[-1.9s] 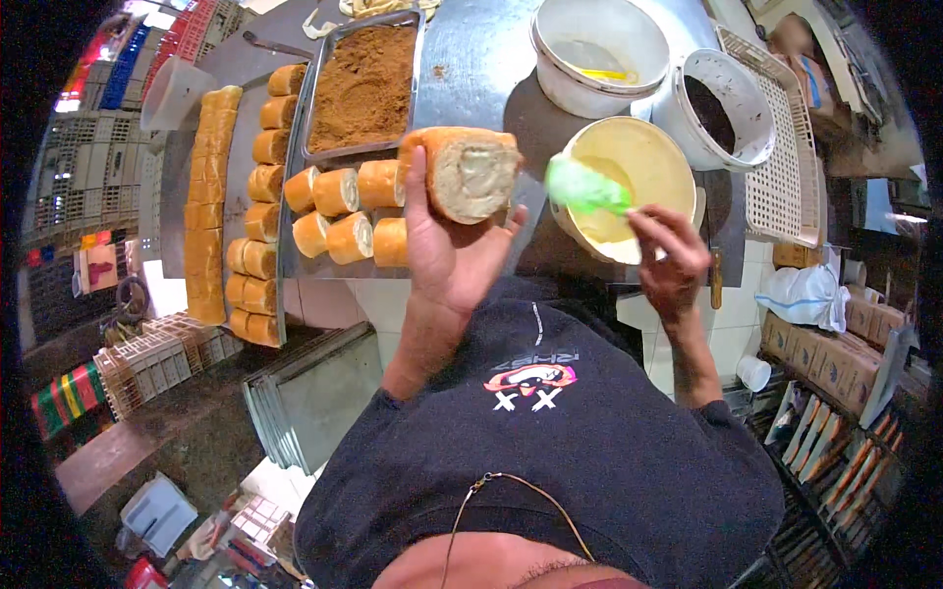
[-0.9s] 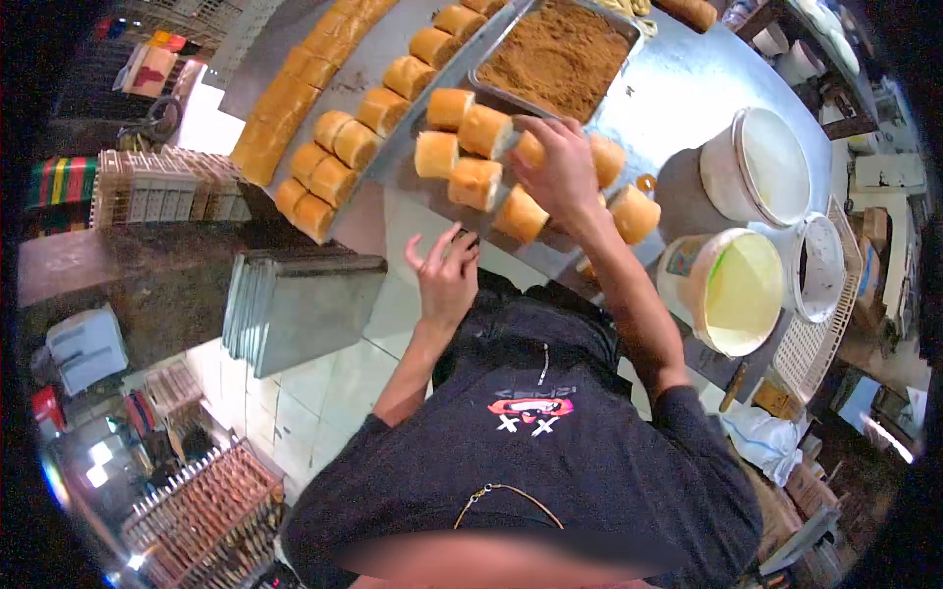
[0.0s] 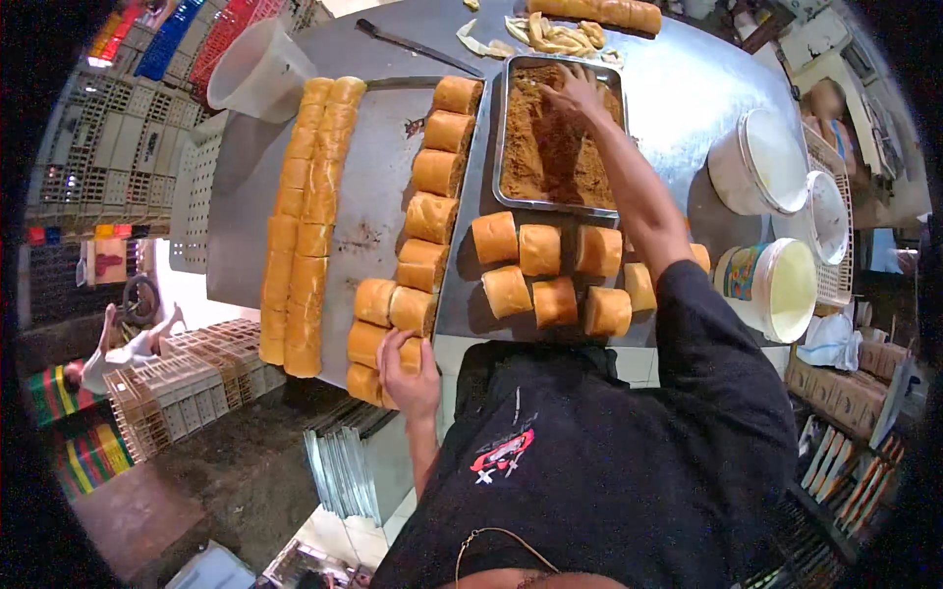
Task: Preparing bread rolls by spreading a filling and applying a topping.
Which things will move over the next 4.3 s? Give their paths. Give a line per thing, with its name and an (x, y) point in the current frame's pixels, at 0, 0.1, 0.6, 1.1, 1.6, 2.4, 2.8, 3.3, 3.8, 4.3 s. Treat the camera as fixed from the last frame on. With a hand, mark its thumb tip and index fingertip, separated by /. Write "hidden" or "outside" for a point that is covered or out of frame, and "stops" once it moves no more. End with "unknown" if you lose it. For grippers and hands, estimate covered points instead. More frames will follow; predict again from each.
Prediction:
left hand: (423, 343)/(409, 335) (430, 341)/(416, 332) (432, 323)/(421, 312) (415, 312)/(405, 303) (410, 313)/(402, 306) (408, 309)/(401, 301) (409, 307)/(402, 300) (408, 308)/(401, 301) stops
right hand: (545, 91)/(568, 72) (529, 112)/(540, 89) (571, 116)/(570, 110) (575, 109)/(574, 113) (584, 104)/(594, 114) (567, 108)/(568, 106) (584, 102)/(587, 104) (553, 135)/(549, 124) (585, 123)/(588, 123) (579, 130)/(569, 116)

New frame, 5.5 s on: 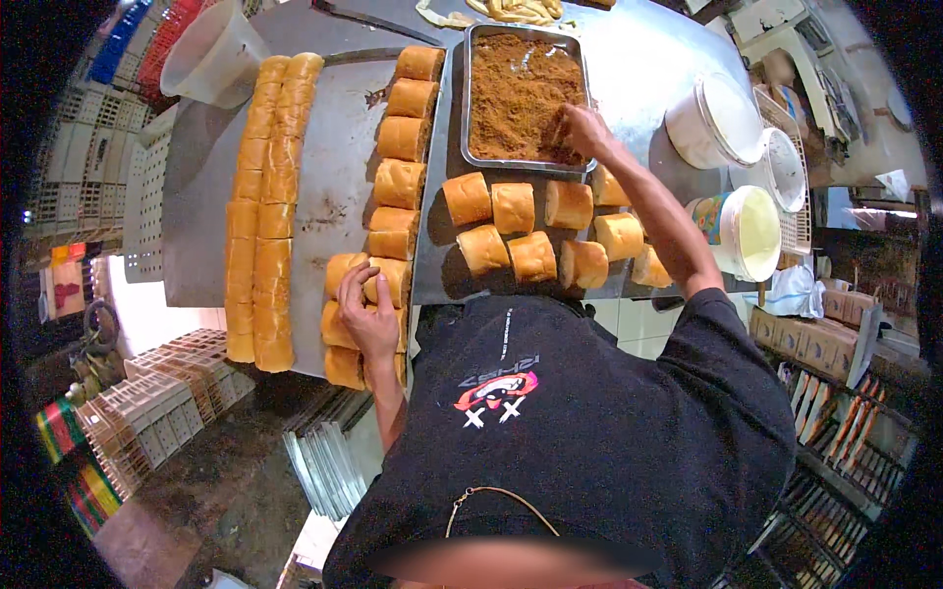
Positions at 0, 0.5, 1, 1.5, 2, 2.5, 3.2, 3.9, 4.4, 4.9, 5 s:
cream-spread bread roll: (467, 199) (467, 199) (467, 199) (467, 199) (467, 199) (459, 201) (533, 92) (530, 74) (450, 104) (349, 237) (349, 237)
cream-spread bread roll: (482, 249) (482, 249) (482, 249) (482, 249) (482, 249) (482, 249) (482, 249) (482, 249) (482, 249) (482, 249) (488, 223)
left hand: (379, 277)/(374, 270) (377, 276)/(372, 270) (373, 281)/(370, 276) (375, 277)/(372, 272) (379, 280)/(374, 277) (391, 283)/(383, 278) (391, 284)/(382, 278) (394, 298)/(383, 293) (369, 347)/(360, 344) (358, 353)/(349, 350) (358, 350)/(349, 347)
right hand: (567, 124)/(561, 110) (543, 99)/(546, 101) (556, 96)/(545, 90) (550, 91)/(547, 93) (552, 95)/(544, 83) (468, 196)/(450, 178) (525, 112)/(547, 78) (521, 91)/(523, 56) (453, 118)/(459, 85) (387, 262)/(385, 221) (442, 272)/(429, 226)

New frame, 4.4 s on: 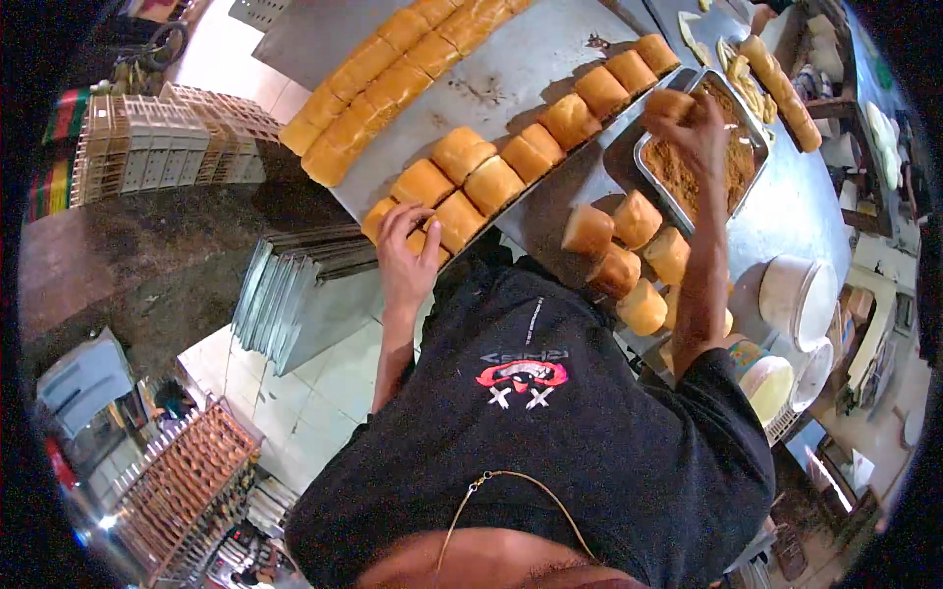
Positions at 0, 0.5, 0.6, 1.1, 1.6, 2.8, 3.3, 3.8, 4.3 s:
cream-spread bread roll: (670, 109) (500, 121) stops
cream-spread bread roll: (588, 230) (588, 230) (613, 216) (732, 151) (717, 158) (533, 87) stops
cream-spread bread roll: (637, 219) (637, 219) (637, 219) (637, 219) (637, 219) (637, 219) (631, 208) (716, 161) (728, 153)
left hand: (436, 224)/(429, 214) (421, 219)/(414, 210) (422, 216)/(415, 207) (462, 202)/(458, 191) (473, 204)/(466, 195) (446, 190)/(440, 179) (471, 182)/(466, 173) (489, 193)/(485, 181) (474, 197)/(470, 186)
right hand: (659, 119)/(683, 102) (508, 169)/(538, 137) (546, 218)/(570, 175) (705, 152)/(744, 154) (706, 163)/(737, 149) (530, 115)/(553, 86) (630, 228)/(646, 186) (698, 161)/(736, 166) (703, 162)/(734, 142)

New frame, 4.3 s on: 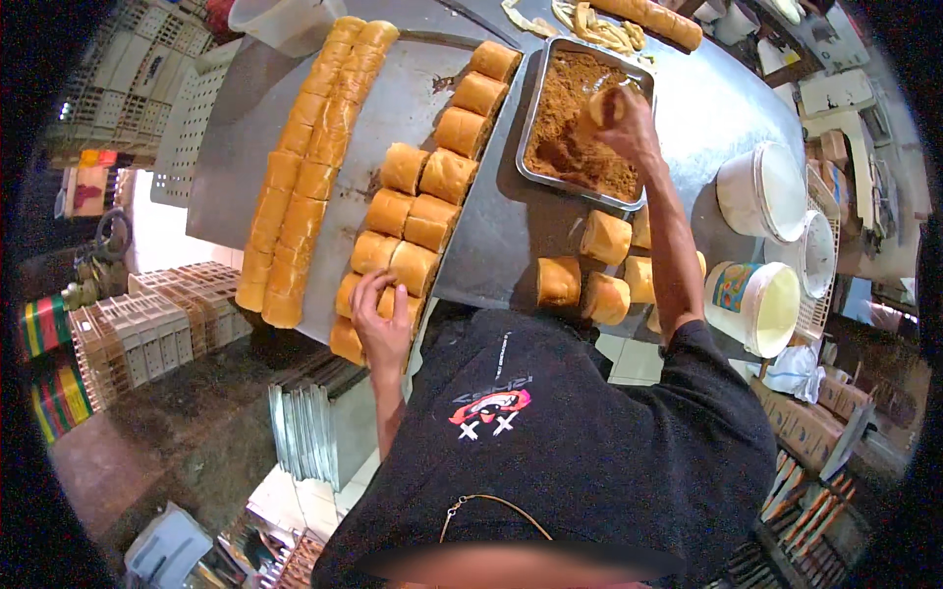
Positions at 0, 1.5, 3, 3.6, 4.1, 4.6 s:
cream-spread bread roll: (609, 107) (418, 124) stops
cream-spread bread roll: (558, 281) (557, 279) (567, 86) (435, 86) stops
cream-spread bread roll: (606, 237) (606, 237) (606, 237) (606, 237) (593, 186) (606, 114)
left hand: (398, 288)/(391, 280) (390, 273)/(382, 265) (375, 293)/(368, 287) (367, 290)/(360, 284) (396, 255)/(389, 247) (392, 267)/(386, 260)
right hand: (594, 130)/(612, 92) (557, 267)/(554, 248) (561, 103)/(578, 70) (517, 140)/(527, 108) (579, 207)/(594, 160) (585, 126)/(621, 98)

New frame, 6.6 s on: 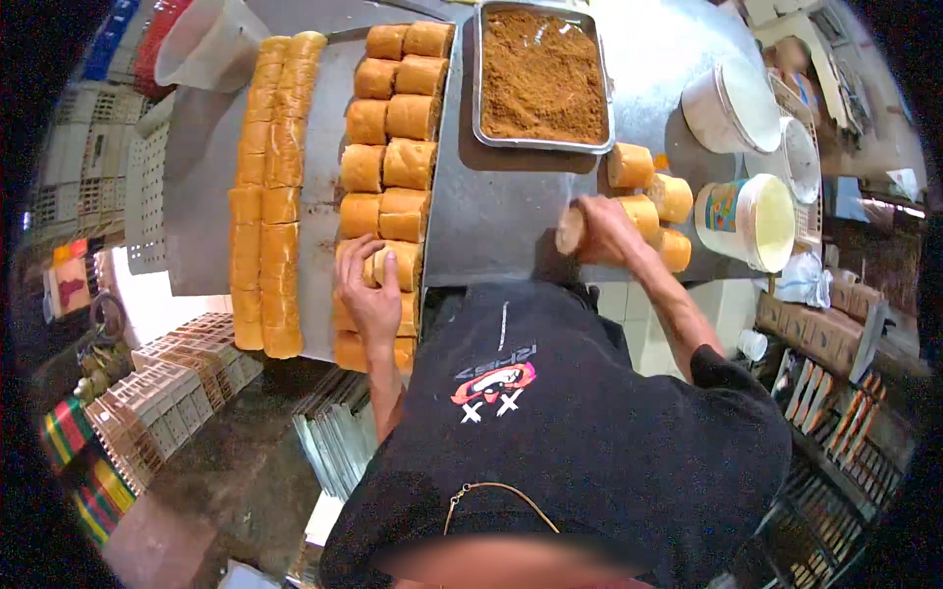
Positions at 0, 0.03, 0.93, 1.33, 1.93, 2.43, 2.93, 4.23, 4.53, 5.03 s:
cream-spread bread roll: (579, 230) (572, 211) (538, 36) (541, 60) (309, 338) (316, 345) stops
cream-spread bread roll: (631, 166) (631, 166) (631, 166) (631, 166) (631, 166) (631, 166) (641, 145) (551, 67) (474, 77) (303, 298)
left hand: (386, 253)/(378, 245) (388, 256)/(380, 248) (388, 335)/(377, 333) (389, 362)/(378, 362) (382, 398)/(372, 398) (369, 362)/(361, 360) (394, 316)/(383, 314) (393, 326)/(383, 321) (384, 353)/(373, 351) (377, 391)/(368, 391)
right hand: (580, 233)/(573, 194) (571, 226)/(566, 181) (533, 49)/(547, 12) (532, 79)/(541, 47) (319, 340)/(309, 305) (560, 183)/(565, 148) (639, 168)/(637, 132) (546, 87)/(548, 50) (471, 96)/(474, 52) (322, 307)/(305, 259)

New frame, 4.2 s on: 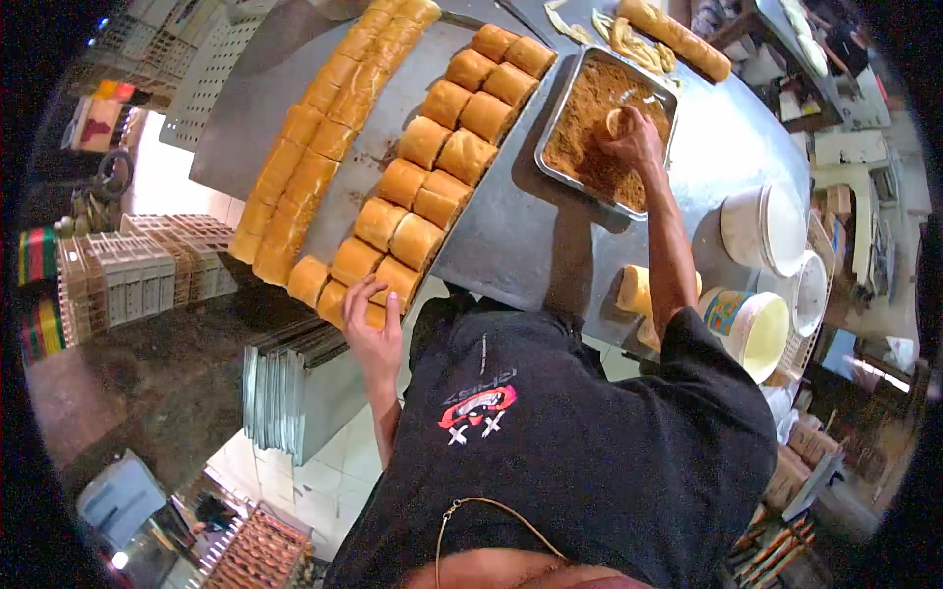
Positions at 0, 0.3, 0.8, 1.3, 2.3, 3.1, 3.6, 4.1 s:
cream-spread bread roll: (619, 125) (549, 105) (309, 237) (319, 244) stops
cream-spread bread roll: (637, 289) (637, 289) (637, 289) (637, 289) (620, 145) (628, 137) (463, 133) (342, 208)
left hand: (388, 294)/(380, 286) (367, 316)/(357, 311) (344, 350)/(336, 347) (345, 300)/(338, 292) (416, 268)/(409, 260) (386, 290)/(376, 283) (347, 324)/(338, 320) (331, 267)/(314, 256)
right hand: (607, 142)/(622, 110) (543, 120)/(561, 84) (324, 253)/(328, 202) (537, 235)/(542, 201) (605, 158)/(633, 122) (615, 140)/(619, 118) (459, 149)/(478, 109) (354, 224)/(362, 187)

